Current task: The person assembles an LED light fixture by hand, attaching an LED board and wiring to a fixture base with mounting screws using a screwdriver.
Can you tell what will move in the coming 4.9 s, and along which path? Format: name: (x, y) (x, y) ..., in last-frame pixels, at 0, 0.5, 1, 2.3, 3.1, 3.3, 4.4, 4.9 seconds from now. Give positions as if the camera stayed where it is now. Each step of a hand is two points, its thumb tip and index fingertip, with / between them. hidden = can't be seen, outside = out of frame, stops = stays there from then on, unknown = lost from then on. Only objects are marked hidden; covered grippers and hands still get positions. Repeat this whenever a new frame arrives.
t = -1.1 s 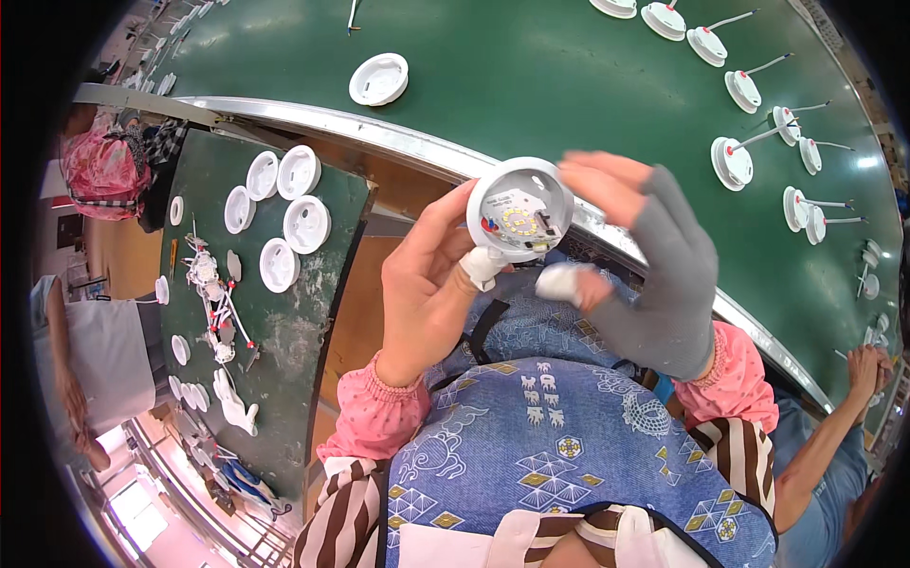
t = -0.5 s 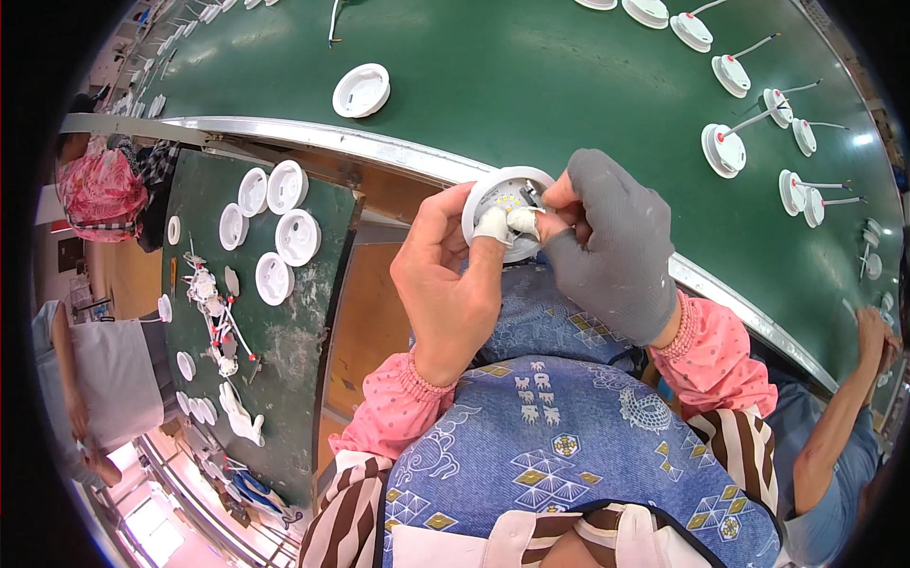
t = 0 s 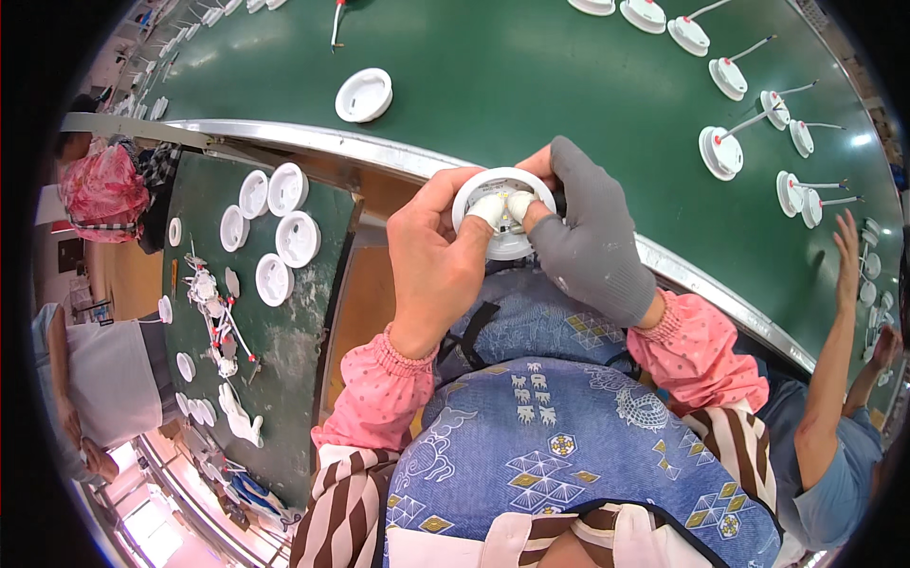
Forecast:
white round fixture base with LED board and wire: (503, 212) (502, 213) (511, 195) (504, 192) (495, 173) (501, 176) (493, 176) (497, 143)
left hand: (488, 211)/(490, 171) (472, 212)/(483, 169) (486, 202)/(499, 159) (482, 190)/(494, 157) (483, 168)/(490, 146) (486, 171)/(493, 143) (474, 168)/(479, 144) (477, 166)/(480, 136)
right hand: (531, 203)/(525, 176) (529, 200)/(521, 172) (535, 183)/(533, 163) (523, 171)/(520, 160) (520, 167)/(515, 149) (522, 170)/(520, 154) (505, 157)/(505, 145) (515, 140)/(516, 128)

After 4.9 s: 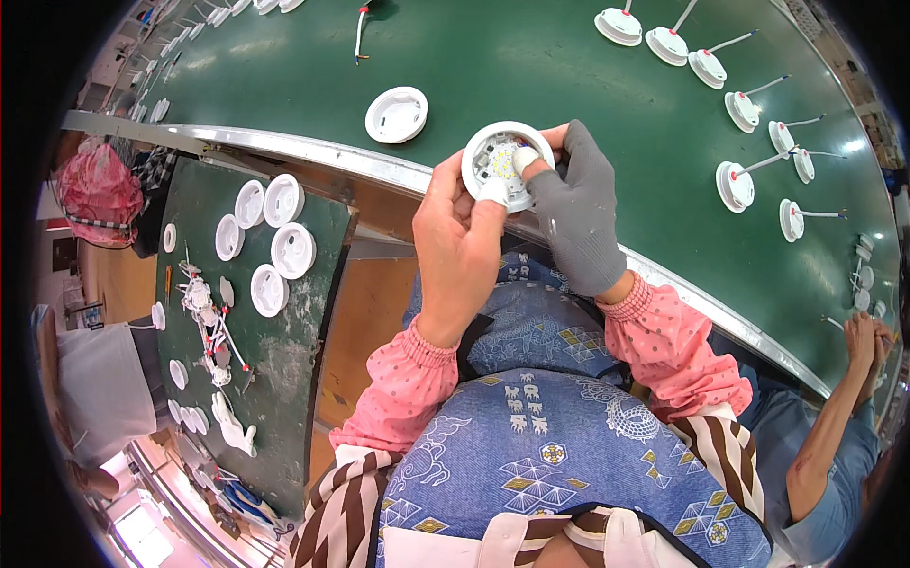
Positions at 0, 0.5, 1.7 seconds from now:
white round fixture base with LED board and wire: (508, 166) (499, 195) (623, 109)
white LED board with wire and red grommet: (361, 23) (361, 23) (500, 174)
left hand: (485, 190)/(488, 157) (475, 200)/(478, 163) (467, 223)/(473, 192)
right hand: (526, 163)/(527, 149) (526, 195)/(513, 168) (531, 180)/(503, 168)

